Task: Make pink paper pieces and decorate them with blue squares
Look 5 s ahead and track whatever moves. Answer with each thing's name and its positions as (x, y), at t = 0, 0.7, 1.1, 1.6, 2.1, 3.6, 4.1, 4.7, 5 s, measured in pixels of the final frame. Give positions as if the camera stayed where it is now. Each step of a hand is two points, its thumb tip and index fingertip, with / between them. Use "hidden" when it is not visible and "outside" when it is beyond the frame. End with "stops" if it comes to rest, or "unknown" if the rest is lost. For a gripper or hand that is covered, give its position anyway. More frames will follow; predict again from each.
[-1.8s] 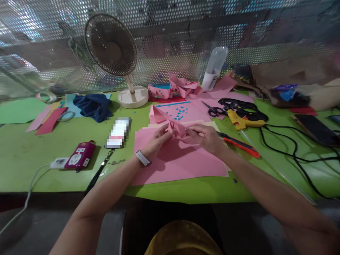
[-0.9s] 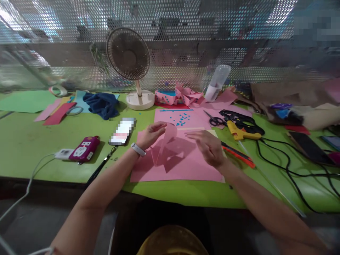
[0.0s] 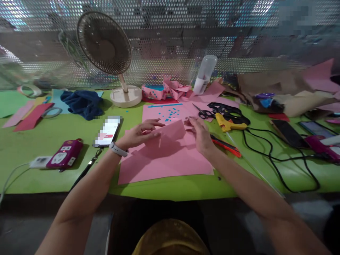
folded pink paper piece: (168, 136) (170, 133) (166, 130) (167, 137) (167, 133) (165, 134) (165, 135) (158, 133) (157, 134)
yellow hot glue gun: (227, 125) (227, 125) (227, 125) (227, 125) (227, 125) (226, 124) (239, 110) (172, 135) (169, 137)
left hand: (161, 137)/(158, 138) (160, 139)/(156, 137) (153, 130)/(151, 133) (154, 132)/(149, 136) (154, 133)/(147, 137) (145, 137)/(152, 131) (145, 132)/(150, 131) (145, 135)/(150, 132) (146, 137)/(150, 133)
right hand: (190, 117)/(186, 120) (182, 125)/(187, 133) (183, 124)/(185, 131) (176, 131)/(183, 134) (184, 122)/(184, 125) (235, 131)/(228, 121) (217, 120)/(220, 119) (163, 143)/(169, 146) (160, 144)/(167, 144)

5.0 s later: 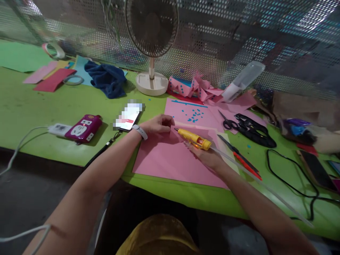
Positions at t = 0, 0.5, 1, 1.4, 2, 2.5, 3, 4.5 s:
folded pink paper piece: (182, 132) (185, 131) (187, 131) stops
yellow hot glue gun: (194, 139) (194, 140) (193, 140) (193, 141) (192, 142) (193, 141) (191, 142) (253, 134)
right hand: (184, 144)/(189, 145) (185, 145)/(188, 143) (187, 144)/(189, 145) (188, 145)/(190, 146) (189, 147)/(190, 147) (190, 145)/(191, 146) (189, 146)/(189, 146) (250, 124)/(247, 123)

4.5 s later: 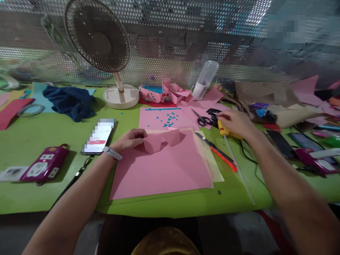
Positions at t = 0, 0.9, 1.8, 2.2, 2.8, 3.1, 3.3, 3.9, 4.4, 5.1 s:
folded pink paper piece: (163, 139) (162, 138) (162, 139) (163, 139) (156, 147) (156, 147) (156, 147) (156, 147) (156, 147) (156, 143)
small blue paper square: hidden hidden hidden (164, 108) (158, 131) (156, 133) (155, 135) (157, 141) stops
left hand: (144, 142)/(145, 140) (142, 143)/(145, 143) (143, 144)/(148, 141) (143, 141)/(151, 136) (157, 136)/(158, 136) (158, 137)/(161, 140) (158, 137)/(159, 142) (153, 142)/(155, 144) (154, 145)/(156, 148) (146, 147)/(150, 136)
right hand: (218, 119)/(216, 119) (159, 117)/(158, 119) (162, 111)/(158, 115) (174, 99)/(162, 108) (161, 127)/(159, 127) (159, 133)/(158, 130) (157, 135)/(158, 132) (158, 139)/(160, 140) (156, 143)/(159, 144) (158, 140)/(159, 141)

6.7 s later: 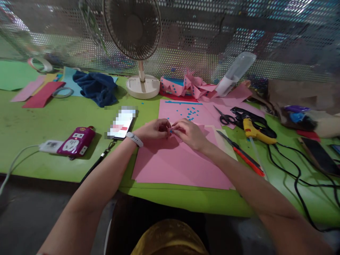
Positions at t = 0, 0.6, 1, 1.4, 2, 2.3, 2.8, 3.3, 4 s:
folded pink paper piece: (177, 133) (177, 133) (178, 132) (178, 132) (179, 132) (180, 134) (190, 135) stops
yellow hot glue gun: (253, 131) (253, 131) (253, 131) (253, 131) (253, 131) (253, 131) (252, 126) (254, 127) (208, 137)
left hand: (172, 135)/(170, 133) (173, 133)/(170, 133) (172, 134)/(169, 133) (176, 131)/(168, 134) (177, 129)/(169, 134) (174, 121)/(172, 129) (174, 140)/(176, 126) (173, 141)/(176, 127) (175, 140)/(178, 126)
right hand: (173, 130)/(172, 132) (173, 131)/(172, 132) (174, 129)/(174, 128) (178, 129)/(177, 130) (180, 131)/(179, 132) (180, 129)/(179, 130) (241, 127)/(236, 118) (259, 135)/(258, 125) (202, 149)/(199, 147)

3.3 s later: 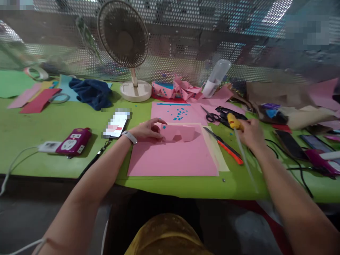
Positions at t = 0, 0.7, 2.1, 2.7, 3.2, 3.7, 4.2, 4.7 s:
yellow hot glue gun: (235, 123) (192, 132) (186, 137) (185, 138) (184, 138) (182, 141) stops
right hand: (239, 129)/(238, 121) (188, 142)/(186, 141) (182, 143)/(186, 142) (183, 143)/(185, 143) (184, 144)/(185, 143) stops

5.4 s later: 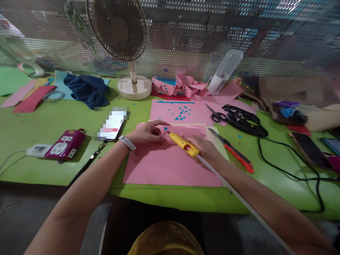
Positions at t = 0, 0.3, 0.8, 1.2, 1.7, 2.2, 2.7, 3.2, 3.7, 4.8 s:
folded pink paper piece: (181, 132) (181, 132) (181, 132) (181, 132) (181, 132) (178, 133) (180, 134) (180, 131) (179, 132) (173, 133)
yellow hot glue gun: (184, 145) (183, 146) (183, 145) (183, 147) (184, 147) (194, 141) (240, 122) (237, 122) stops
left hand: (165, 140)/(169, 127) (165, 140)/(169, 127) (165, 140)/(169, 127) (166, 140)/(170, 127) (166, 140)/(169, 126) (165, 140)/(169, 127) (166, 142)/(165, 131) (166, 141)/(167, 130) (166, 141)/(167, 131) (168, 128)/(167, 128)
right hand: (187, 151)/(184, 145) (186, 151)/(183, 147) (187, 152)/(184, 147) (187, 153)/(183, 147) (188, 153)/(185, 147) (195, 146)/(192, 141) (237, 129)/(235, 122) (212, 114)/(210, 115) (186, 107)/(185, 107) (181, 123)/(183, 125)

